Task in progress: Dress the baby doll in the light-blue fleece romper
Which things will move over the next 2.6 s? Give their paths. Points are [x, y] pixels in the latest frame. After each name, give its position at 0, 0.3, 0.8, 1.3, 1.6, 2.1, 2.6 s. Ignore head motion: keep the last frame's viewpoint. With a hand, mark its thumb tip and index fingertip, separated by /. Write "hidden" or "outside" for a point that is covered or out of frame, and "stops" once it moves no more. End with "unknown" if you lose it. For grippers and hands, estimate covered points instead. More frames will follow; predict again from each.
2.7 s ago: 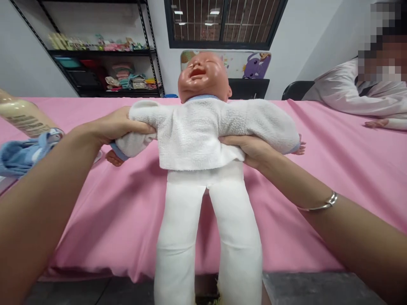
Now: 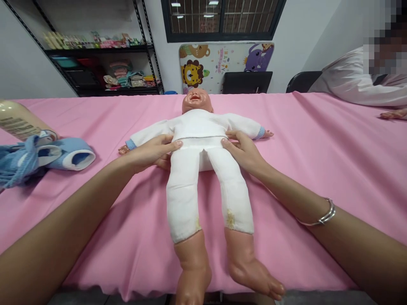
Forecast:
left hand: [188, 144]/[184, 146] [176, 145]/[173, 141] [175, 146]/[175, 141] [175, 148]/[171, 146] [192, 154]/[185, 150] [192, 152]/[190, 150] [190, 149]/[186, 149]
right hand: [221, 139]/[222, 133] [221, 142]/[222, 133] [228, 138]/[225, 135] [239, 140]/[236, 134] [233, 141]/[234, 139] [223, 139]/[222, 137] [227, 135]/[230, 135]

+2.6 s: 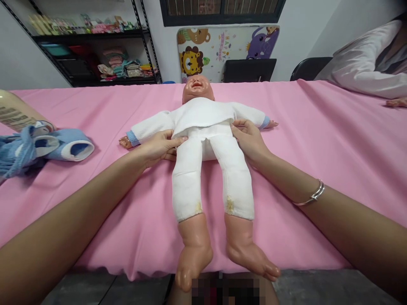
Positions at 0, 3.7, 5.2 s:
baby doll in white top: [203, 132] [201, 103] [201, 103]
light-blue fleece romper: [40, 148] hidden [204, 161]

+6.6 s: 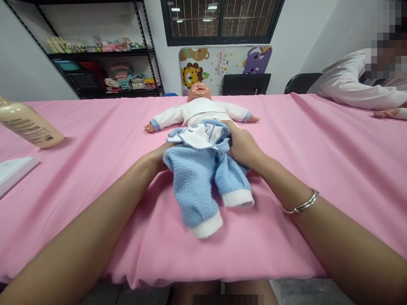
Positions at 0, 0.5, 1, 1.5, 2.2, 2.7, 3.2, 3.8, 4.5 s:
light-blue fleece romper: [205, 169] [205, 179] [204, 172] [202, 168] [202, 161] [204, 161] [200, 161] [194, 168] [201, 171]
right hand: [223, 145]/[216, 124] [211, 162]/[198, 154] [207, 147]/[198, 134] [215, 130]/[211, 128] [208, 149]/[204, 142] [206, 147]/[204, 131] [206, 149]/[204, 128] [200, 161]/[196, 154] [196, 150]/[196, 136]

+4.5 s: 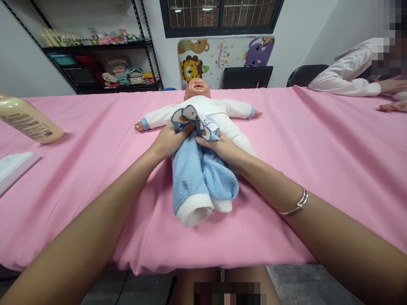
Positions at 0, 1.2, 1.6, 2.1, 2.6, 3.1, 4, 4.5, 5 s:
baby doll in white top: [206, 108] [208, 109] [206, 102] [206, 104] [193, 108] [193, 108] [203, 119] [198, 118] hidden
light-blue fleece romper: [200, 164] [194, 150] [199, 150] [201, 147] [209, 145] [213, 144] [224, 168] [222, 169] [223, 177]
right hand: [194, 143]/[194, 130] [193, 145]/[192, 128] [202, 149]/[196, 125] [210, 139]/[207, 135] [231, 111]/[231, 111] [229, 113]/[220, 108] [221, 138]/[230, 131] [260, 82]/[230, 107] unknown

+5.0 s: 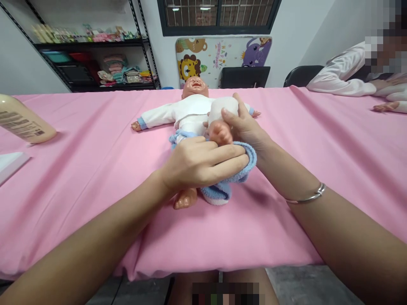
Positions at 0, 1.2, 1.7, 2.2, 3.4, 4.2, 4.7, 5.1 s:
light-blue fleece romper: [224, 178] [195, 169] [224, 148] [219, 153] [209, 147] [209, 143] [205, 149] [203, 150]
left hand: [231, 161]/[241, 163] [195, 128]/[196, 127] [208, 149]/[209, 134] [200, 143]/[203, 142] [198, 132]/[201, 133] [188, 139]/[186, 128] [196, 125]/[191, 127] [182, 125]/[178, 129]

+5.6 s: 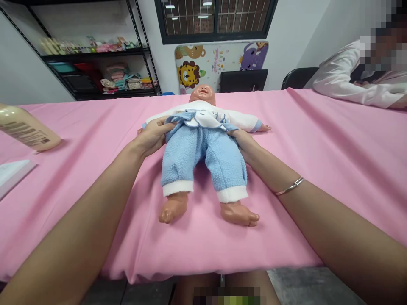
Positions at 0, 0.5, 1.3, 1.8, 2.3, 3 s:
baby doll in white top: [202, 111] [202, 118] [202, 116] [202, 113] [204, 119] [205, 126]
light-blue fleece romper: [203, 148] [203, 153] [203, 151] [203, 149] [206, 158] [209, 161]
left hand: [181, 126]/[183, 122] [182, 132]/[179, 135] [183, 131]/[184, 126] unknown

